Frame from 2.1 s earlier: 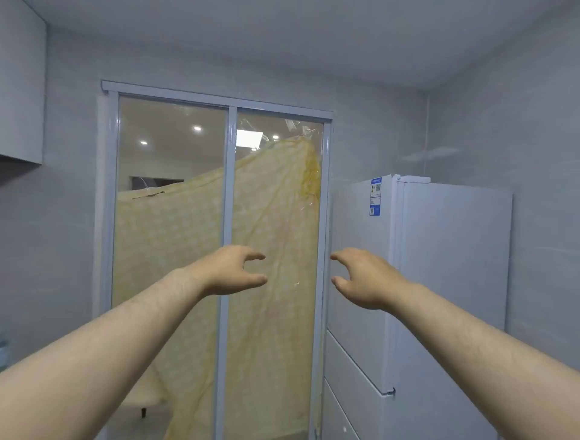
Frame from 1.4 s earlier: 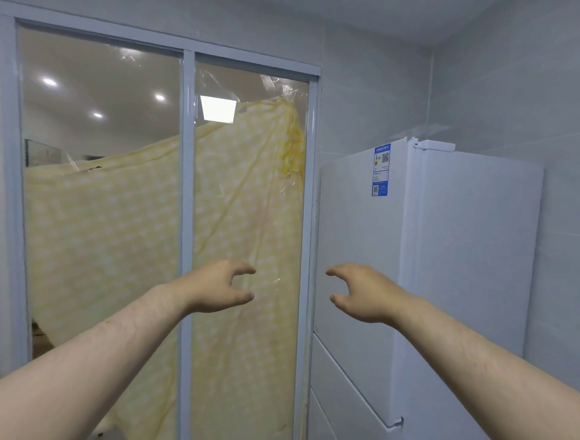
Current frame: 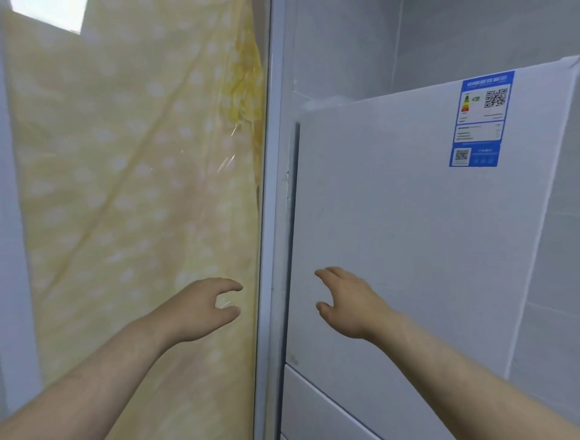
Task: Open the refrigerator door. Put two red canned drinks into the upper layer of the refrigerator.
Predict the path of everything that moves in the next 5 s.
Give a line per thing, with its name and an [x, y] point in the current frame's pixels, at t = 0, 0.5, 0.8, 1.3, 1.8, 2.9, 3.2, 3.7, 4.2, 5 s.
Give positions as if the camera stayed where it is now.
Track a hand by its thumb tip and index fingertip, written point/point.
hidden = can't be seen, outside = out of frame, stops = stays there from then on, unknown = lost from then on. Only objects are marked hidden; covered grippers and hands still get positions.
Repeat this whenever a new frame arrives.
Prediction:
white upper refrigerator door: [408, 263] [408, 263] [408, 263] [403, 255] [392, 256] [309, 278] [290, 291] [311, 361] [410, 439] outside
left hand: [238, 306]/[244, 284] [290, 263]/[289, 244] [309, 251]/[305, 229] [307, 228]/[304, 219] [307, 230]/[301, 229] [214, 247]/[229, 252] [190, 256]/[225, 248] [151, 325]/[245, 298] [315, 229]/[345, 167] outside
right hand: [319, 298]/[317, 266] [335, 270]/[337, 240] [344, 264]/[348, 235] [336, 275]/[349, 235] [330, 277]/[350, 239] [258, 253]/[283, 216] [212, 255]/[268, 209] [201, 327]/[318, 250] unknown

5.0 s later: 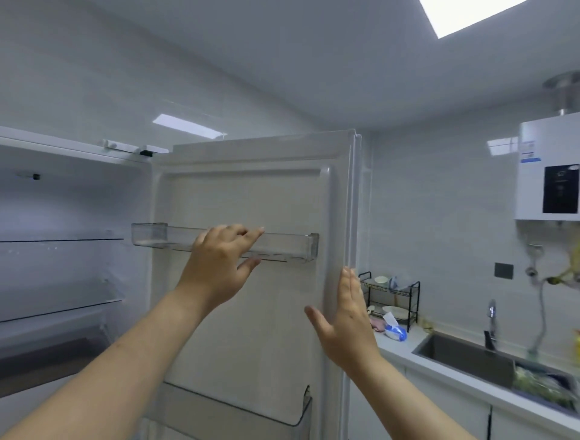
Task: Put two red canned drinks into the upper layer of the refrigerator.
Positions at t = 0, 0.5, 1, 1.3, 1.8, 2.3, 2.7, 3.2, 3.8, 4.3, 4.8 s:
white upper refrigerator door: [249, 304] [242, 296] [238, 294] [234, 290] [234, 290] [234, 290] [234, 290] hidden hidden hidden hidden
left hand: [258, 258]/[257, 232] [258, 255]/[262, 231] [263, 256]/[265, 233] [282, 277]/[286, 259] [337, 330]/[344, 305] [433, 386]/[437, 352] outside unknown
right hand: [310, 300]/[347, 262] [322, 301]/[349, 266] [331, 302]/[348, 264] [346, 312]/[349, 279] [400, 353]/[400, 318] [545, 438]/[535, 388] outside unknown

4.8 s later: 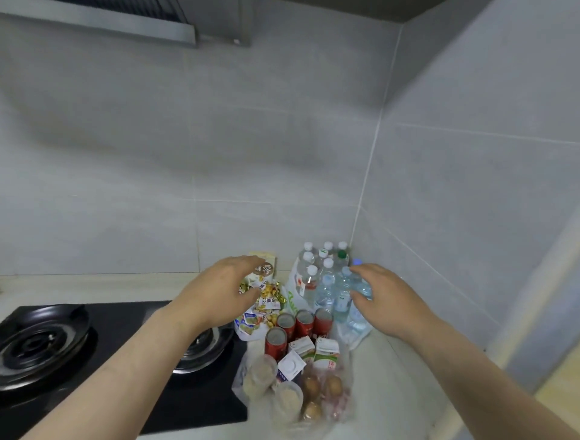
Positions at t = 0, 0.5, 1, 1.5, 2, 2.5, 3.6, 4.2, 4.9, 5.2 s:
red cola can: [276, 344] [276, 344] [276, 344] [276, 344] [277, 344] [276, 344] [263, 300] [209, 291] outside outside
red cola can: [286, 327] [286, 327] [286, 327] [286, 327] [286, 327] [286, 326] [285, 284] [244, 268] [165, 371] outside
left hand: [260, 284]/[265, 251] [295, 280]/[297, 256] [277, 302]/[275, 282] [275, 331]/[275, 314] [280, 344]/[274, 324] [282, 349]/[277, 334] [268, 301]/[260, 280] [214, 270]/[199, 259] [123, 432]/[39, 428] unknown
right hand: [354, 291]/[345, 265] [363, 282]/[357, 265] [325, 300]/[319, 283] [306, 322]/[301, 311] [299, 326]/[291, 313] [289, 334]/[286, 321] [284, 286]/[280, 265] [243, 258]/[233, 243] [162, 350]/[117, 334] outside

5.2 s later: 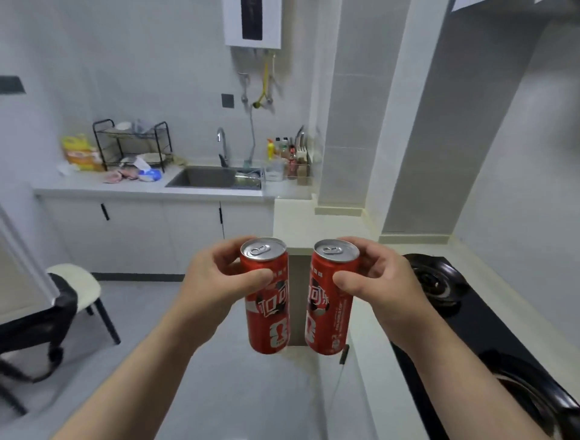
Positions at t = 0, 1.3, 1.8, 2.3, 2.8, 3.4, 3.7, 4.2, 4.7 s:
red cola can: [266, 297] outside outside hidden hidden hidden hidden hidden hidden
red cola can: [331, 298] outside outside outside hidden hidden hidden hidden hidden
left hand: [270, 282]/[270, 244] outside unknown
right hand: [338, 284]/[332, 245] outside outside unknown

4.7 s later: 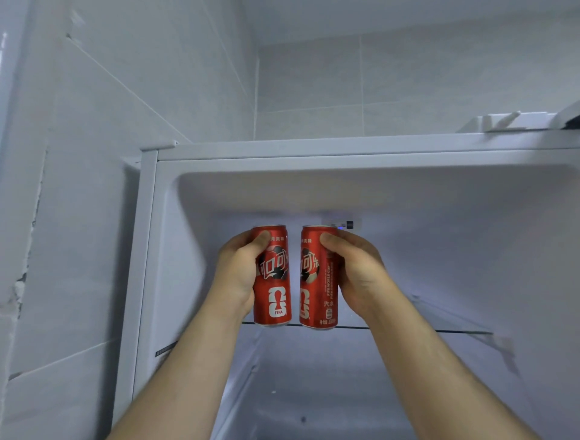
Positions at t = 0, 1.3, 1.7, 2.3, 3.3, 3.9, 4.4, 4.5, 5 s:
red cola can: [271, 275] [275, 275] [275, 274] [274, 273] [289, 268] [293, 266] stops
red cola can: [319, 277] [312, 275] [311, 275] [307, 273] [317, 269] stops
left hand: [268, 231]/[266, 229] [287, 274]/[269, 265] [290, 283]/[270, 268] [288, 284]/[276, 274] [302, 278]/[284, 267] [306, 277]/[292, 266] [302, 288]/[292, 276] stops
right hand: [319, 239]/[319, 232] [302, 274]/[314, 259] [299, 280]/[314, 263] [300, 278]/[307, 268] [311, 275]/[319, 266] [315, 274]/[322, 266] [317, 290]/[323, 276] stops

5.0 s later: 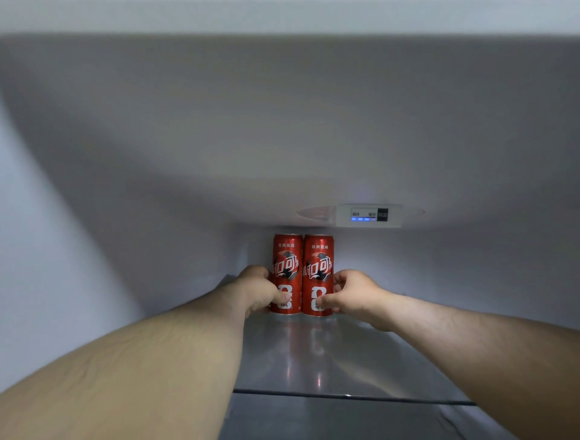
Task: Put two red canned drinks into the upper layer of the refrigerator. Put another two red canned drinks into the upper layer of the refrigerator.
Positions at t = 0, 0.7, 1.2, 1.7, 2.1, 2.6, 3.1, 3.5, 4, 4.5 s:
left hand: [293, 298]/[281, 281] [295, 296]/[282, 278] [295, 296]/[280, 279] [294, 299]/[282, 291] [309, 306]/[288, 312] [358, 344]/[338, 317] outside unknown
right hand: [315, 302]/[322, 286] [319, 301]/[325, 284] [316, 299]/[324, 287] [333, 290]/[336, 274] [345, 300]/[342, 286] [452, 350]/[429, 297] unknown

